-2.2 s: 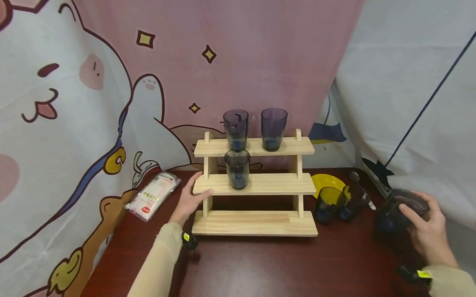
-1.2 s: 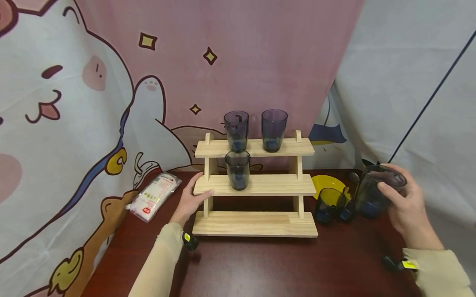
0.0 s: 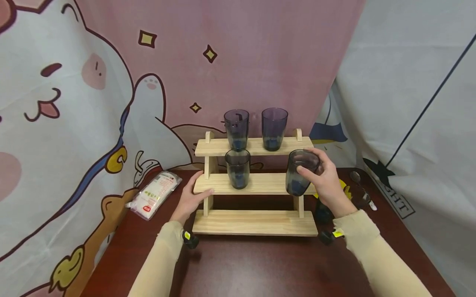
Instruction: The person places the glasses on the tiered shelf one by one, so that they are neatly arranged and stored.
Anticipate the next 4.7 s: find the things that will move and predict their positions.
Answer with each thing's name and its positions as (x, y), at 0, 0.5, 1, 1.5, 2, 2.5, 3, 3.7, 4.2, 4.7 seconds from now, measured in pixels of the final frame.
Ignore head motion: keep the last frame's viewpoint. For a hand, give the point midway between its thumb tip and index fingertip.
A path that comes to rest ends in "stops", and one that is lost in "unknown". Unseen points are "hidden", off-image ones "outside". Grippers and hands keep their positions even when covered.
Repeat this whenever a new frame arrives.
dark translucent drinking glass: (301, 172) (284, 172) (280, 171) (280, 171) (279, 170) (276, 169) stops
right hand: (307, 158) (289, 158) (285, 158) (285, 159) (284, 158) (280, 156) (280, 156) (299, 162) (326, 170) (352, 179)

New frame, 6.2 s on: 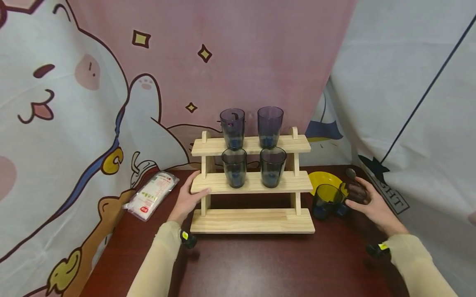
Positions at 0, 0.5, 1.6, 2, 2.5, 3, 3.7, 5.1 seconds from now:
dark translucent drinking glass: (353, 198) (352, 198) (366, 209) (370, 207) (353, 204) (322, 205) (282, 209) (245, 208)
right hand: (356, 188) (353, 190) (372, 198) (377, 195) (357, 191) (323, 194) (282, 201) (242, 202)

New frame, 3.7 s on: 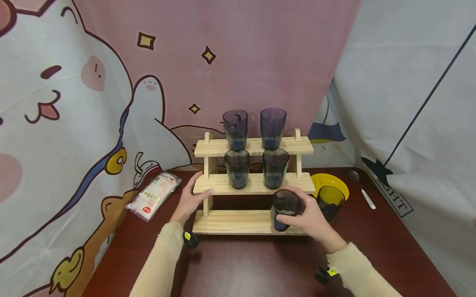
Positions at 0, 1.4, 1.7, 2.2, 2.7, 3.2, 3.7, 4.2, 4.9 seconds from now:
dark translucent drinking glass: (285, 210) (247, 209) (243, 209) stops
right hand: (285, 203) (244, 203) (241, 203) (238, 204) (239, 204) (249, 205) (275, 208) (309, 202) (337, 190)

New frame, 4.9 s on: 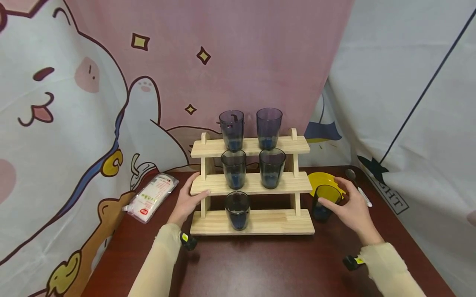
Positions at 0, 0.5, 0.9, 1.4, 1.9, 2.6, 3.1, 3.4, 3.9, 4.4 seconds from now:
dark translucent drinking glass: (325, 202) (325, 202) (325, 203) (325, 203) (328, 205) (331, 204) (320, 204) (312, 205) (297, 208) (287, 209)
right hand: (334, 189) (330, 189) (327, 191) (327, 191) (331, 192) (333, 193) (321, 193) (312, 194) (295, 198) (285, 200)

